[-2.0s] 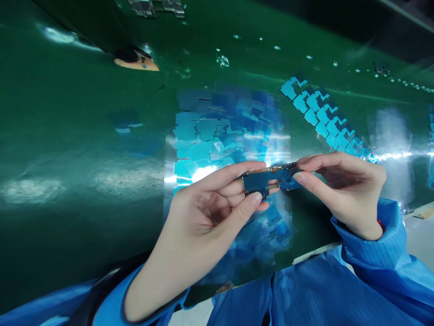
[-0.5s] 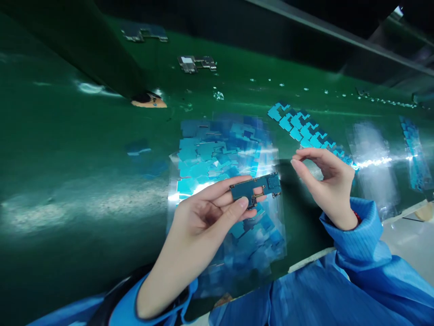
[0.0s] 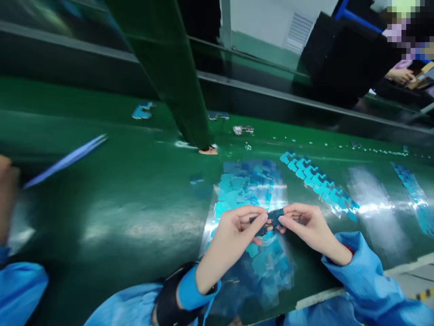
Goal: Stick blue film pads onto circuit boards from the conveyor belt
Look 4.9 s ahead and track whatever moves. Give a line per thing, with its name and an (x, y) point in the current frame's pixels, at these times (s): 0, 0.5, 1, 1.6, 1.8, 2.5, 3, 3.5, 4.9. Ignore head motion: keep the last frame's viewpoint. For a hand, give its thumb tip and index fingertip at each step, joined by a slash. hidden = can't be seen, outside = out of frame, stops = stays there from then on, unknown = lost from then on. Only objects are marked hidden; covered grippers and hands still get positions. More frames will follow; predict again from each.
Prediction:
circuit board: (270, 220) (295, 133) (340, 144) stops
circuit board: (243, 130) (243, 130) (249, 132) (197, 211) (178, 205) (212, 266) (219, 276) (233, 286) (250, 215)
blue film pad: (270, 218) (295, 132) hidden hidden hidden hidden hidden hidden hidden
clear plastic backing sheet: (250, 234) (250, 234) (250, 234) (250, 234) (247, 237) (246, 246) (249, 251) (248, 259) (370, 205)
left hand: (272, 215)/(269, 214) (242, 189)/(245, 186) (222, 184)/(228, 179) (229, 176)/(230, 171) (212, 171)/(212, 165) (242, 200)/(246, 206) (253, 200)/(254, 203) (259, 212)/(265, 209) (237, 187)/(247, 189)
right hand: (280, 221)/(282, 220) (299, 124)/(298, 127) (256, 131)/(256, 127) (240, 185)/(239, 169) (251, 208)/(242, 189) (277, 197)/(267, 186) (274, 213)/(261, 198) (261, 203)/(257, 205) (391, 181)/(384, 183)

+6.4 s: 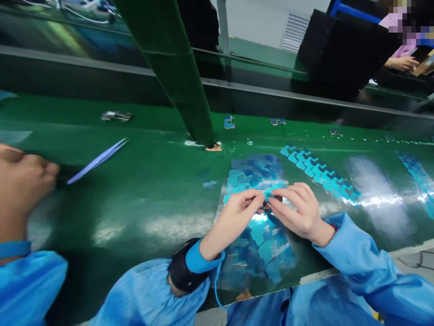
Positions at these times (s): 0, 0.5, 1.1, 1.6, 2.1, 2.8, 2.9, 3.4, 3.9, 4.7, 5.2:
circuit board: (263, 205) (271, 204) (265, 189) (271, 192) stops
blue film pad: (271, 193) (277, 200) (281, 190) (273, 192) stops
left hand: (269, 196)/(268, 204) (266, 200)/(264, 213) (263, 192)/(266, 193) (264, 194)/(268, 183) (269, 202)/(271, 187) (268, 203)/(270, 186) (268, 203)/(270, 186) (267, 204)/(270, 186) (267, 205)/(270, 187) (271, 197)/(269, 187) (268, 199)/(270, 187)
right hand: (272, 205)/(268, 204) (286, 192)/(286, 194) (298, 189)/(300, 192) (287, 189)/(289, 188) (287, 192)/(289, 190) stops

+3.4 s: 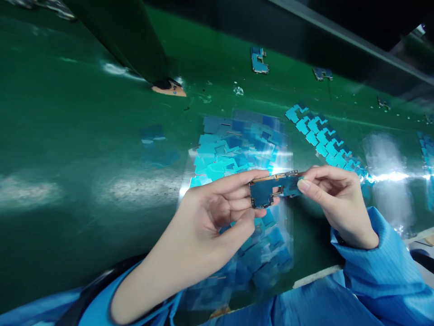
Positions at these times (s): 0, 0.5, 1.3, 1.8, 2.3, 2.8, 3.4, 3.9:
circuit board: (275, 188) (275, 188) (276, 185) (277, 189) hidden (278, 197) (277, 191) (276, 191)
left hand: (266, 210)/(273, 176) (266, 210)/(273, 177) (274, 199)/(271, 176) (269, 201)/(272, 176) (252, 195)/(267, 169) (267, 212)/(275, 177) (272, 213)/(274, 178) (272, 212)/(274, 177)
right hand: (296, 186)/(301, 184) (295, 186)/(300, 185) (294, 187)/(298, 185) (295, 189)/(299, 188) (304, 197)/(308, 202) (299, 188)/(305, 186) stops

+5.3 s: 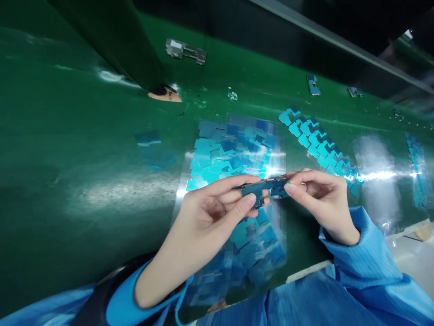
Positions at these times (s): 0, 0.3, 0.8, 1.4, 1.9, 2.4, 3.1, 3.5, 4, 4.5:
circuit board: (264, 190) (268, 192) (274, 192) hidden (296, 76) (344, 62) stops
blue film pad: (264, 188) (264, 189) (264, 189) (258, 181) (286, 83) hidden hidden hidden hidden hidden
left hand: (264, 193)/(261, 180) (260, 193)/(260, 180) (260, 192)/(260, 179) (260, 186)/(251, 160) (187, 152)/(201, 144) (197, 155)/(205, 160) (250, 183)/(255, 192) (248, 184)/(254, 185) (248, 179)/(258, 184) (242, 166)/(244, 177)
right hand: (286, 189)/(289, 188) (285, 189)/(289, 189) (288, 181)/(294, 187) (279, 187)/(277, 182) (292, 62)/(291, 57) (251, 203)/(242, 190) (259, 194)/(249, 166) (257, 192)/(252, 180) (255, 194)/(254, 185) (298, 171)/(297, 176)

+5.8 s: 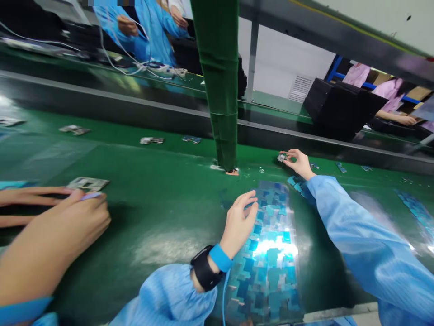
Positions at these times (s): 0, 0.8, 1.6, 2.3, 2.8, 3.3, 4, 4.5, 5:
circuit board: (285, 158) (262, 206) (265, 203) (268, 207) (269, 205) (278, 207) stops
blue film pad: hidden (278, 208) (272, 205) (276, 210) (292, 207) (285, 212) (280, 216) stops
left hand: (259, 203)/(257, 194) (263, 207)/(265, 208) (265, 204)/(263, 206) (266, 210)/(265, 212) (266, 210)/(261, 195) (270, 215)/(273, 204) (277, 222)/(275, 208) (277, 225)/(276, 209) (277, 226)/(276, 210)
right hand: (282, 161)/(286, 154) (286, 201)/(287, 204) (289, 207)/(286, 205) (288, 213)/(289, 212) (309, 214)/(305, 212) (297, 214)/(298, 211) (293, 217)/(295, 215) stops

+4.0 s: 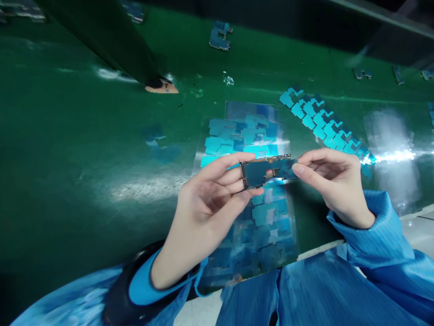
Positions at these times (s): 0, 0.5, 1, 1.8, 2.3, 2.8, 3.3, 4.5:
left hand: (262, 185)/(259, 158) (264, 188)/(260, 160) (263, 191)/(260, 161) (261, 190)/(261, 161) (263, 183)/(258, 162) (262, 181)/(258, 162) (257, 177)/(255, 160) (257, 174)/(255, 163)
right hand: (292, 168)/(297, 166) (290, 168)/(294, 169) (289, 168)/(294, 169) (290, 168)/(294, 169) (290, 170)/(293, 170) (289, 172)/(292, 170) (287, 174)/(290, 172) (294, 165)/(295, 161)

